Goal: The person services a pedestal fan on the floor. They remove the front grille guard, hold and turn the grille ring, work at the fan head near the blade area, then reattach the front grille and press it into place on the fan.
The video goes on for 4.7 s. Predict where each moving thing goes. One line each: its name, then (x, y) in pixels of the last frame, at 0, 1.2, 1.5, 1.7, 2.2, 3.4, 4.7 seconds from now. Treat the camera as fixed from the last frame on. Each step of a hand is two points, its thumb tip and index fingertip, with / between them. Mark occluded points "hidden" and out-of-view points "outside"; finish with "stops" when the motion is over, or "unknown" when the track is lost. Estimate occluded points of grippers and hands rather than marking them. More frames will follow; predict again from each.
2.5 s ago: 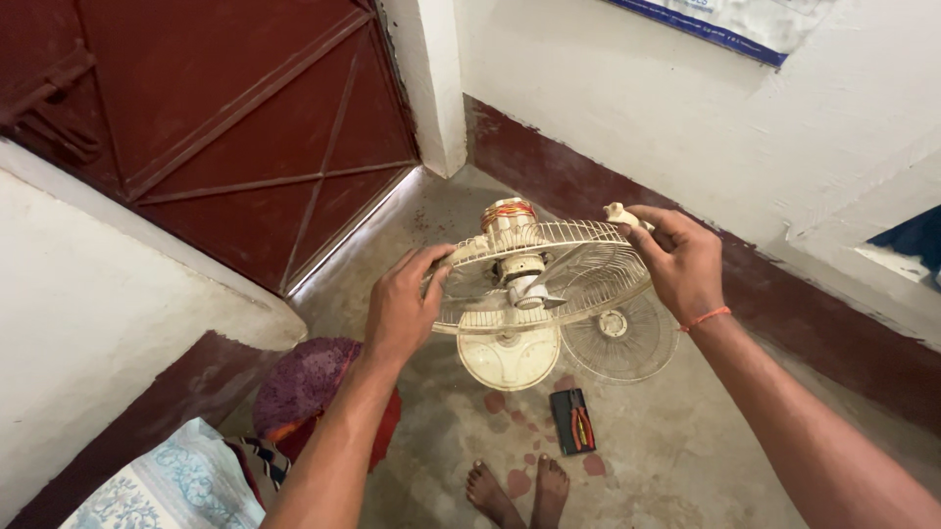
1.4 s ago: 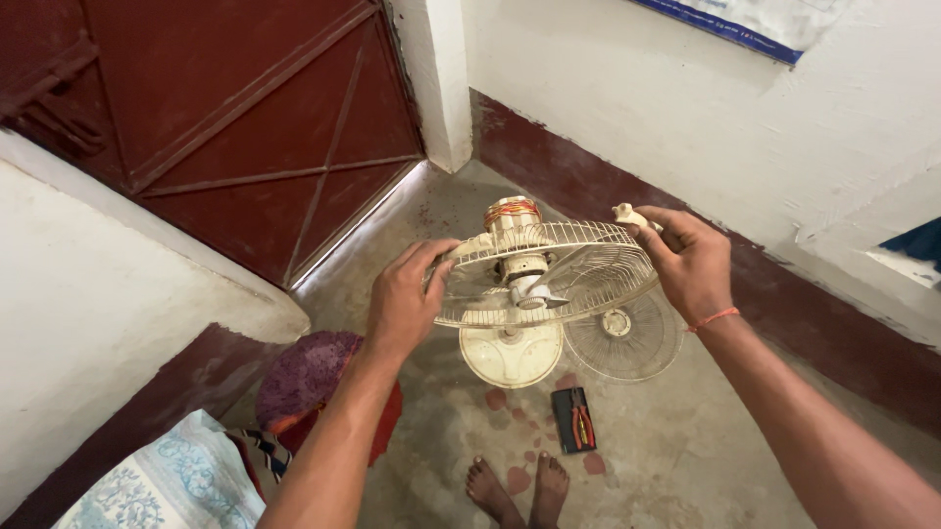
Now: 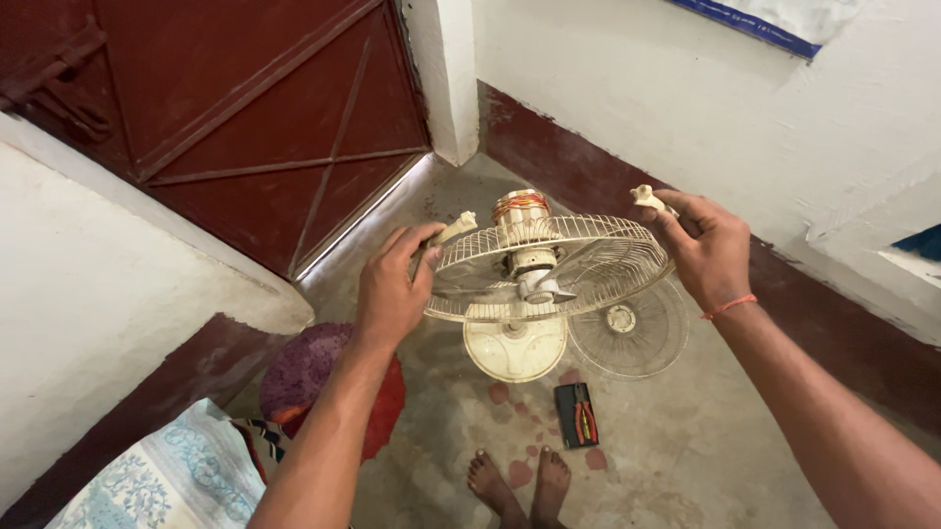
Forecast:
left hand: (436, 250)/(439, 226) (463, 249)/(466, 225) (484, 249)/(488, 228) (490, 252)/(495, 231) (491, 252)/(497, 232) (507, 254)/(512, 234) (540, 259)/(529, 234)
right hand: (650, 212)/(655, 194) (641, 211)/(646, 191) (636, 221)/(639, 199) (634, 222)/(631, 202) (630, 237)/(624, 216) (592, 247)/(594, 226) (564, 254)/(564, 229)

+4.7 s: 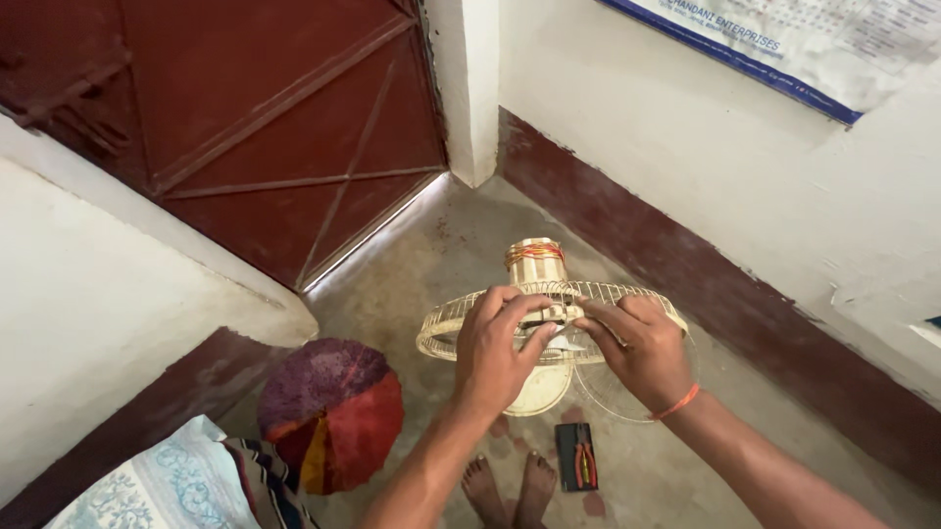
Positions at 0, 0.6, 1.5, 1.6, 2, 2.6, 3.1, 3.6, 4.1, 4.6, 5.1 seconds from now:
left hand: (555, 330)/(545, 303) (570, 324)/(563, 298) (562, 322)/(572, 304) stops
right hand: (580, 326)/(582, 299) (579, 329)/(584, 302) (586, 326)/(584, 303) (584, 327)/(583, 305) (644, 320)/(611, 295) (614, 322)/(601, 320) (608, 314)/(604, 311) (601, 313)/(602, 313) stops

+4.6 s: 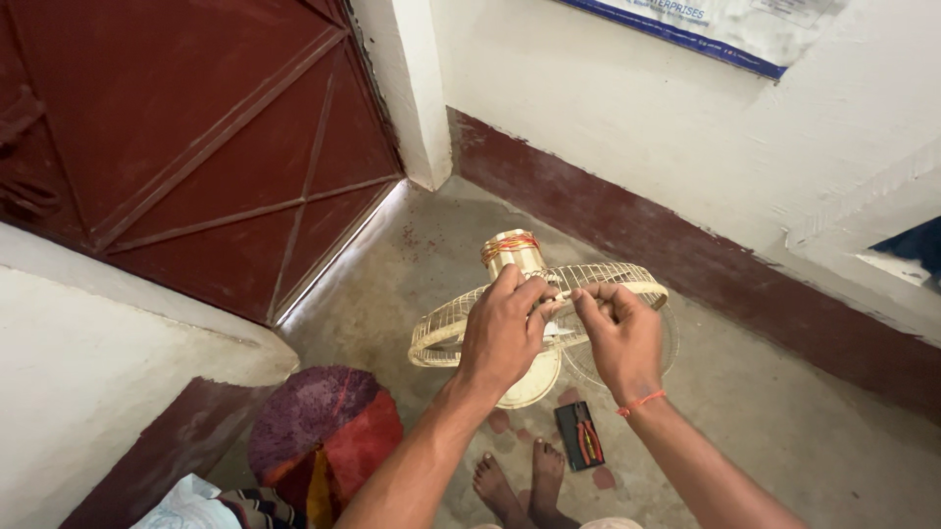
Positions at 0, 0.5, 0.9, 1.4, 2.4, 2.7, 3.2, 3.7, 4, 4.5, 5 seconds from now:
cream plastic grille ring: (538, 320) (538, 320) (538, 319) (538, 320) (538, 321) (535, 322) (520, 321) (520, 327) (521, 328) (540, 321) (537, 328)
left hand: (550, 308)/(551, 292) (553, 304)/(551, 292) (548, 302)/(549, 290) (553, 307)/(545, 284) (535, 306)/(534, 297) (530, 307)/(533, 295) (534, 304)/(533, 293) (534, 309)/(535, 291) (533, 308)/(533, 297) (499, 306)/(504, 287) (501, 287)/(496, 281)
right hand: (578, 293)/(579, 294) (579, 294)/(581, 293) (574, 299)/(575, 294) (576, 317)/(568, 297) (576, 319)/(569, 293) (604, 299)/(577, 286) (582, 275)/(566, 275) (556, 283)/(547, 272) (556, 291)/(543, 284) (529, 274)/(523, 271) (522, 260)/(514, 263)

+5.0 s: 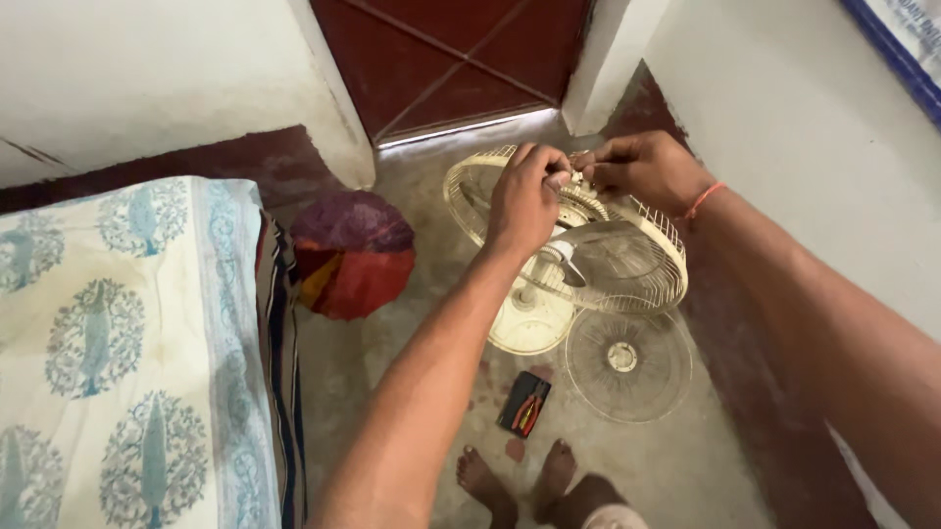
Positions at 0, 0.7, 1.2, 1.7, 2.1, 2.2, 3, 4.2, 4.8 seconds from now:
left hand: (560, 174)/(560, 163) (556, 175)/(547, 175) (590, 187)/(559, 180) (574, 191)/(555, 186) stops
right hand: (596, 171)/(587, 172) (569, 169)/(560, 171) (564, 171)/(553, 170) (557, 170)/(544, 178) (540, 165)/(529, 170) (542, 166)/(530, 171) (548, 166)/(534, 172) (541, 165)/(530, 175) (550, 169)/(538, 177)

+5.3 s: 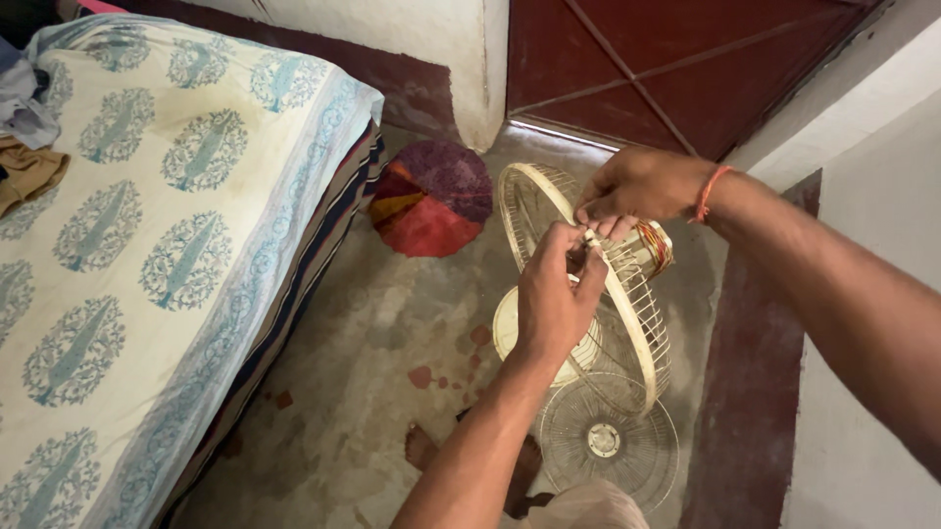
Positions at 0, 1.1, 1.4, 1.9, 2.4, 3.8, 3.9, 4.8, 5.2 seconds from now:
right hand: (587, 211)/(583, 218) (589, 212)/(578, 216) (588, 212)/(579, 219) (586, 215)/(578, 218) (587, 214)/(580, 217) (606, 189)/(596, 191) (608, 187)/(598, 189) (613, 156)/(600, 188) (613, 162)/(597, 189)

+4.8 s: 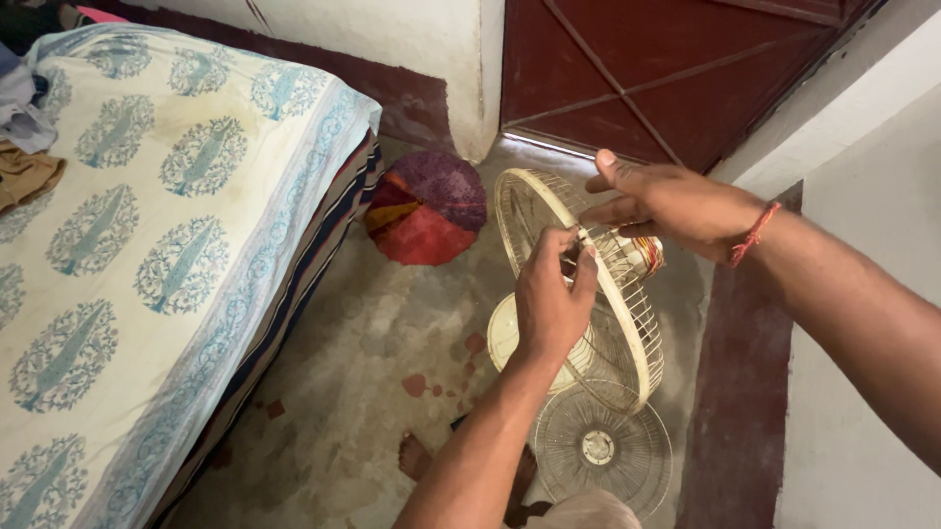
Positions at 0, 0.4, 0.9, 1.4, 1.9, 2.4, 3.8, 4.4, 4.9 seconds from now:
right hand: (608, 158)/(595, 190) (608, 162)/(592, 191) (607, 165)/(591, 187) (597, 157)/(593, 181) (596, 161)/(589, 177) (600, 165)/(592, 175) (582, 180)/(586, 180) (601, 159)/(587, 180) (604, 164)/(590, 184)

